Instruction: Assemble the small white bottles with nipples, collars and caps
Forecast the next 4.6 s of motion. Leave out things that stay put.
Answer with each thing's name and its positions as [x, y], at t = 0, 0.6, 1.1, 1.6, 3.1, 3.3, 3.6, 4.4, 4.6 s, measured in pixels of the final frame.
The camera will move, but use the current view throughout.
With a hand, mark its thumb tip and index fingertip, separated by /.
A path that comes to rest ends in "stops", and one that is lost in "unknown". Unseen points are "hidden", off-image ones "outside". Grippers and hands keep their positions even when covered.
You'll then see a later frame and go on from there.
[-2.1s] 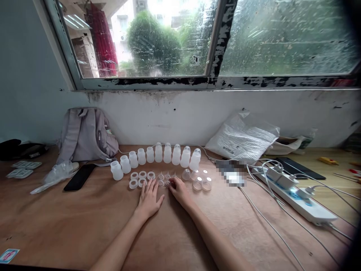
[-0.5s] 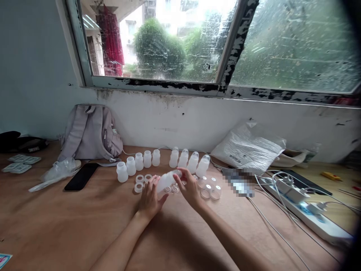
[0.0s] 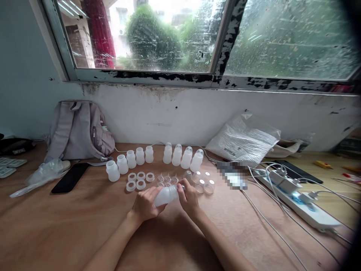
small white bottle: [164, 197] [166, 197] [166, 199] [167, 199] [165, 198] [163, 195] [166, 202] [152, 203] [155, 203]
clear dome cap: [180, 190] [181, 189] [183, 191] [185, 187] [189, 182] stops
white collar ring: [173, 193] [175, 191] [177, 194] [178, 192] [175, 194] [172, 189] [175, 195] [162, 184] [165, 184]
clear silicone nipple: hidden hidden hidden hidden [180, 191] [176, 187] [180, 192] [166, 176] [169, 177]
left hand: [166, 203]/[165, 188] [164, 201]/[164, 188] [169, 207]/[168, 193] [172, 210]/[170, 203] [167, 205]/[166, 190] [166, 202]/[162, 188] [172, 211]/[170, 201] [149, 193]/[165, 205] [152, 187]/[169, 200]
right hand: [179, 184]/[178, 188] [182, 181]/[182, 188] [184, 183]/[184, 191] [188, 180]/[189, 189] [192, 174]/[193, 171] [178, 180]/[176, 183] [171, 187]/[176, 196] [172, 185]/[173, 183] [175, 182]/[174, 186]

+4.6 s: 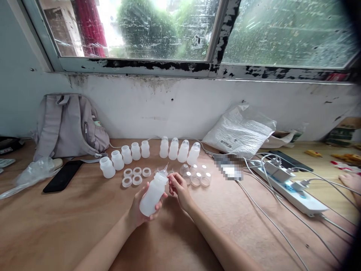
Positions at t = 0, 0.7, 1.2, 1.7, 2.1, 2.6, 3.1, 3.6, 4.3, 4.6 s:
small white bottle: [151, 198] [161, 198] [161, 197] [163, 188] [158, 186] [160, 186] [156, 147] stops
white collar ring: [161, 179] [172, 183] [175, 177] [176, 178] [176, 180] [178, 182] [175, 189] [171, 188] [168, 184] [162, 190]
clear silicone nipple: [165, 172] [174, 176] [179, 173] [179, 174] [177, 176] [177, 177] [173, 184] [170, 185] [167, 181] [164, 187]
left hand: [148, 183]/[165, 195] [159, 187]/[168, 194] [159, 188]/[166, 195] [165, 196]/[162, 183] [164, 195]/[159, 180] [167, 180]/[168, 172] [160, 144]/[160, 140] [157, 144]/[158, 141] [162, 190]/[165, 178] [163, 195]/[166, 182]
right hand: [171, 176]/[170, 180] [178, 171]/[179, 177] [183, 169]/[180, 170] [182, 169]/[180, 171] [180, 171]/[177, 174] [181, 172]/[178, 175] [175, 179]/[172, 183] [169, 187]/[170, 184] [170, 184]/[169, 183] [167, 190]/[165, 188]

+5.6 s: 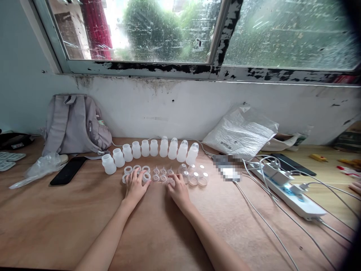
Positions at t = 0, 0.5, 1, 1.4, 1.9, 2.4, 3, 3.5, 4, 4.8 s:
small white bottle: [164, 149] [164, 149] [164, 149] [164, 149] [162, 151] [159, 185] [168, 193] [169, 189] [163, 193] [160, 189]
clear dome cap: [165, 139] [165, 139] [165, 139] [165, 139] [169, 156] [175, 180] [184, 188] [185, 186] [196, 182] [206, 183]
white collar ring: [164, 143] [164, 143] [164, 143] [164, 143] [167, 159] [170, 181] [180, 189] [181, 187] [176, 189] [172, 185]
left hand: [149, 180]/[146, 171] [148, 180]/[143, 174] [149, 180]/[143, 170] [150, 178]/[149, 171] [150, 179]/[150, 171] [159, 192]/[158, 179] [163, 200]/[167, 185] [166, 195]/[167, 183] [165, 204]/[164, 191] [160, 198]/[161, 184]
right hand: [172, 184]/[169, 177] [173, 180]/[171, 176] [172, 178]/[171, 171] [165, 143]/[163, 134] [163, 147]/[162, 141] [173, 178]/[173, 174] [186, 180]/[186, 188] [188, 177]/[188, 186] [205, 177]/[198, 182] [203, 176]/[209, 178]

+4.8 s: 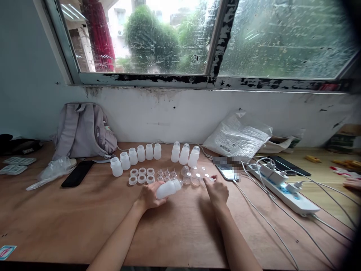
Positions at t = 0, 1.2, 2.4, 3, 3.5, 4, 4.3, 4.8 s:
small white bottle: [165, 190] [170, 193] [167, 190] [167, 189] [158, 173] [163, 170] [167, 152] [165, 152]
white collar ring: [177, 185] [181, 190] [179, 185] [182, 182] [176, 193] stops
clear silicone nipple: [182, 183] hidden [185, 183] [187, 180] [176, 190] stops
left hand: [166, 197]/[166, 184] [172, 202]/[171, 190] [170, 195]/[167, 197] [170, 192]/[166, 195] [158, 178]/[157, 172] [159, 179]/[156, 171] [151, 175]/[150, 170] [150, 175]/[151, 171]

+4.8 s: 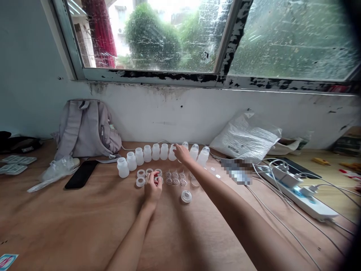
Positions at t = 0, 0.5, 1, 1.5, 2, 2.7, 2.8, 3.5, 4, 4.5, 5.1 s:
white collar ring: [186, 197] [187, 196] [178, 193] [173, 188] [174, 189] [174, 189] [174, 189] [151, 192] [138, 191] stops
clear silicone nipple: [187, 195] [187, 194] [178, 190] [175, 188] [176, 188] [178, 189] [177, 189] [175, 190] [171, 188] stops
left hand: [159, 177]/[160, 173] [164, 183]/[168, 181] [170, 186]/[172, 185] [175, 194]/[177, 184] [175, 194]/[178, 184] [176, 195]/[178, 186] [176, 196]/[177, 186] [154, 196]/[153, 189] [141, 194]/[137, 186] [142, 193]/[140, 184] [165, 186]/[165, 182]
right hand: [175, 150]/[173, 147] [186, 181]/[188, 186] [179, 191]/[180, 190] [179, 191]/[176, 187] [180, 192]/[179, 190] [181, 193]/[179, 190] [181, 194]/[179, 190] [178, 192]/[176, 188] [175, 189]/[173, 186] [177, 190]/[173, 186] [183, 187]/[178, 183]

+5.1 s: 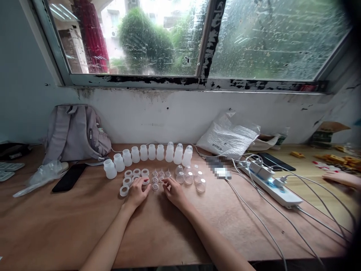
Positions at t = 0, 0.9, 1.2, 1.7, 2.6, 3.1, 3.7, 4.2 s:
small white bottle with clear cap: [170, 153] [166, 152] [161, 175] [161, 187] [173, 180] [170, 181] [169, 182] [165, 190]
left hand: [149, 185]/[149, 181] [150, 186]/[151, 178] [156, 191]/[153, 176] [160, 196]/[158, 183] [151, 190]/[152, 183] [154, 187]/[157, 179] [152, 185]/[156, 179] [165, 201]/[162, 190]
right hand: [166, 185]/[161, 182] [167, 147]/[168, 140] [169, 164]/[171, 159] unknown

